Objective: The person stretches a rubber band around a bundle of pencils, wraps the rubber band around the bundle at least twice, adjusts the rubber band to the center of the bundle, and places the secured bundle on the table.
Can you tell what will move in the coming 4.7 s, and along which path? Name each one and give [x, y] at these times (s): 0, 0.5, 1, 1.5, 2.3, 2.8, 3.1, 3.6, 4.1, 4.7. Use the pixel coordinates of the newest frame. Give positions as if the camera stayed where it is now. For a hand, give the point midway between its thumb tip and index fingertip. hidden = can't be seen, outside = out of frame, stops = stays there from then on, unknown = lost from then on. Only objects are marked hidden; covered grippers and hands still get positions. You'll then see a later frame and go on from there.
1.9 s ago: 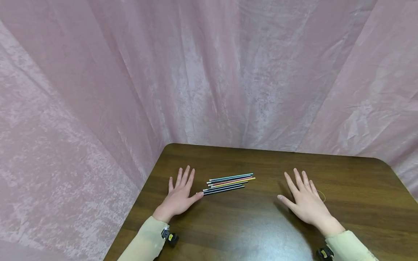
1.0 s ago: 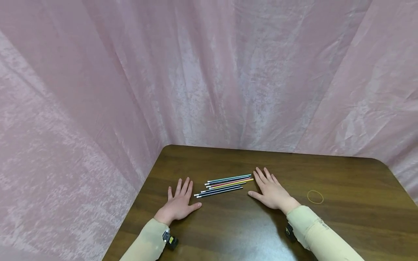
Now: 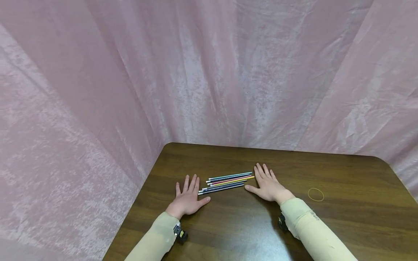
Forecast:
left hand: [203, 186] [206, 183] [210, 180] [209, 182] [210, 184] [213, 183] [213, 183] [213, 183] [212, 184] [224, 176]

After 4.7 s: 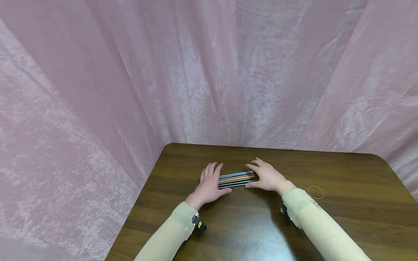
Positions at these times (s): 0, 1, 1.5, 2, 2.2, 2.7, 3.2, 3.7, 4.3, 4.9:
left hand: [224, 176] [227, 179] [227, 185] [227, 188] [227, 189] [229, 185] [229, 183] [229, 178] stops
right hand: [243, 175] [234, 180] [236, 183] [236, 185] [237, 186] [237, 186] [238, 185] [243, 183] [245, 180] [256, 177]

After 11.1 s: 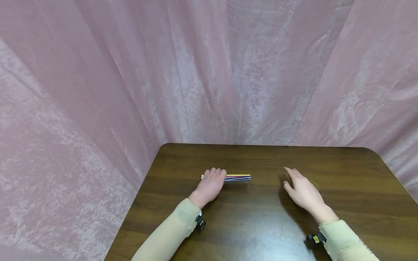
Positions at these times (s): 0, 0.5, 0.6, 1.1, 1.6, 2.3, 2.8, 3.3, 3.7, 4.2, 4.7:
right hand: [282, 174] [299, 179] [301, 180] [303, 185] [304, 188] stops

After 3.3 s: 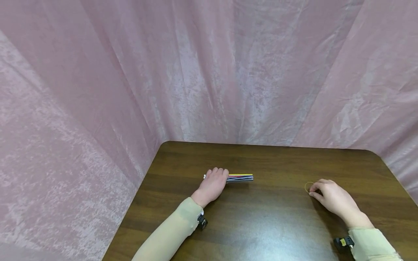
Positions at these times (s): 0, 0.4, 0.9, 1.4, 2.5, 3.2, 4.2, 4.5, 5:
yellow rubber band: [312, 188] [311, 188] [311, 188] [311, 188] [279, 179] [262, 180] [251, 181] stops
right hand: [307, 193] [307, 192] [307, 193] [307, 192] [278, 179] [260, 179] [251, 185] [249, 184] [240, 190]

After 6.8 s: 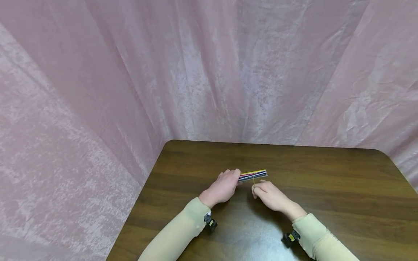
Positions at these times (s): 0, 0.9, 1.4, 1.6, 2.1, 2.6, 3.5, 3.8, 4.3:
bundle of colored pencils: [242, 177] [238, 176] [240, 176] [238, 175] [235, 173] [240, 173] [231, 169] stops
yellow rubber band: [253, 182] [253, 179] [258, 175] [257, 171] [253, 172] [258, 172] [239, 180] stops
left hand: [237, 182] [234, 180] [236, 181] [235, 180] [231, 178] [234, 177] [228, 174] [227, 174] [226, 171]
right hand: [252, 193] [250, 191] [252, 182] [253, 179] [253, 181] [253, 179] [241, 197] [234, 190] [244, 175]

